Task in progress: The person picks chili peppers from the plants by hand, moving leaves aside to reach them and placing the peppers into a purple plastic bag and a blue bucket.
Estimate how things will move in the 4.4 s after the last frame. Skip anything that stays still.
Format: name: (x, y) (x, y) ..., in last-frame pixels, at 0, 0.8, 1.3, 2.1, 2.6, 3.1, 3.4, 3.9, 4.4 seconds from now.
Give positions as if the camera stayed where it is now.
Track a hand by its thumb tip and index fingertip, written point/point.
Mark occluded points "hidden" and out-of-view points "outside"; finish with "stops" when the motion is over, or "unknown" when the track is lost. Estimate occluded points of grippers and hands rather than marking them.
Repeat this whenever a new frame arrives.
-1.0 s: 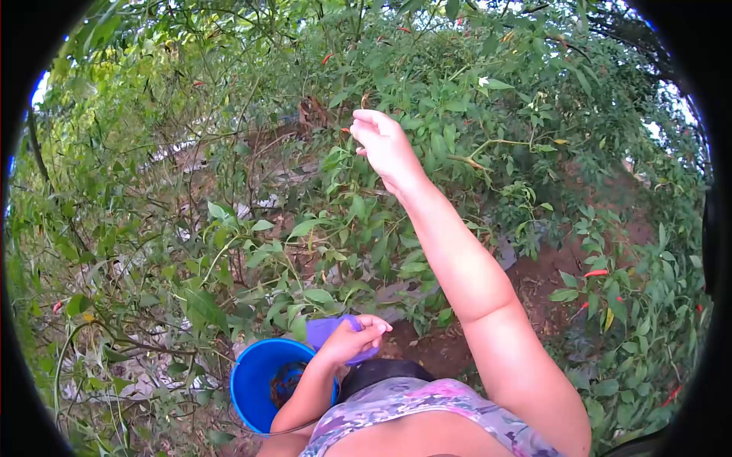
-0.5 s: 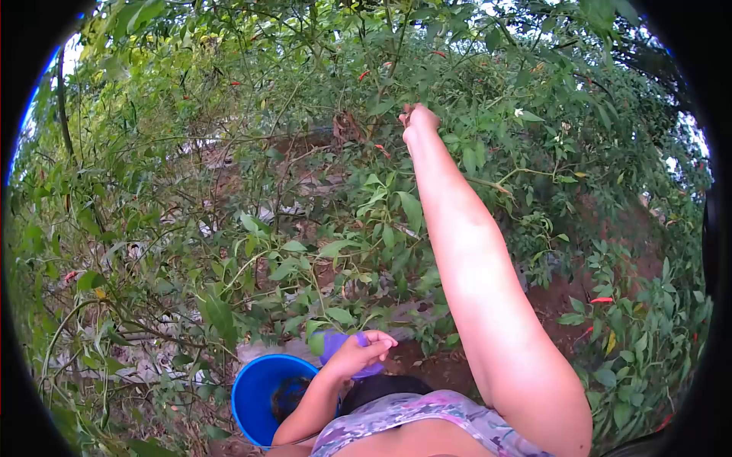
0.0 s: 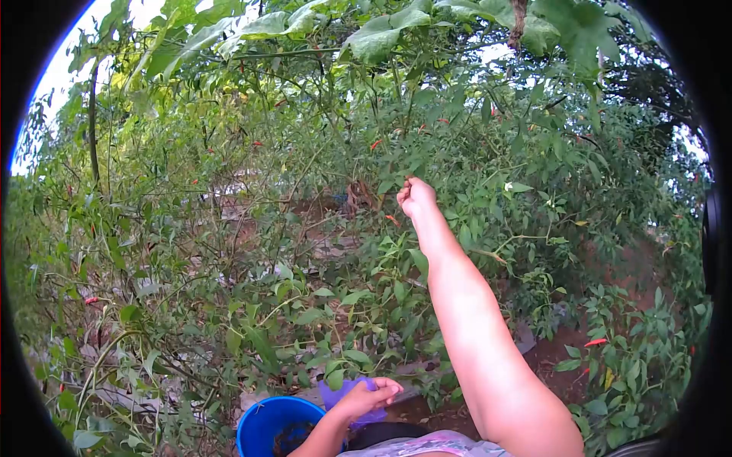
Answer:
blue bucket: (280, 432) (293, 429) (316, 423) (385, 398) (425, 398) (394, 402) (396, 413) (457, 444) (522, 435)
purple plastic bag: (347, 401) (356, 395) (376, 395) (432, 387) (457, 387) (451, 406) (470, 407) (507, 416) outside
left hand: (397, 388)/(402, 391) (410, 389)/(413, 391) (419, 393)/(421, 398) (456, 387)/(457, 392) (471, 377)/(470, 381) (477, 397)/(477, 402) (517, 395)/(519, 402) (567, 418)/(565, 423) outside
right hand: (409, 178)/(406, 178) (422, 188)/(421, 191) (440, 289)/(429, 282) (538, 345)/(538, 337) (614, 364)/(606, 362) (613, 415)/(600, 397) (586, 433)/(581, 427) outside outside

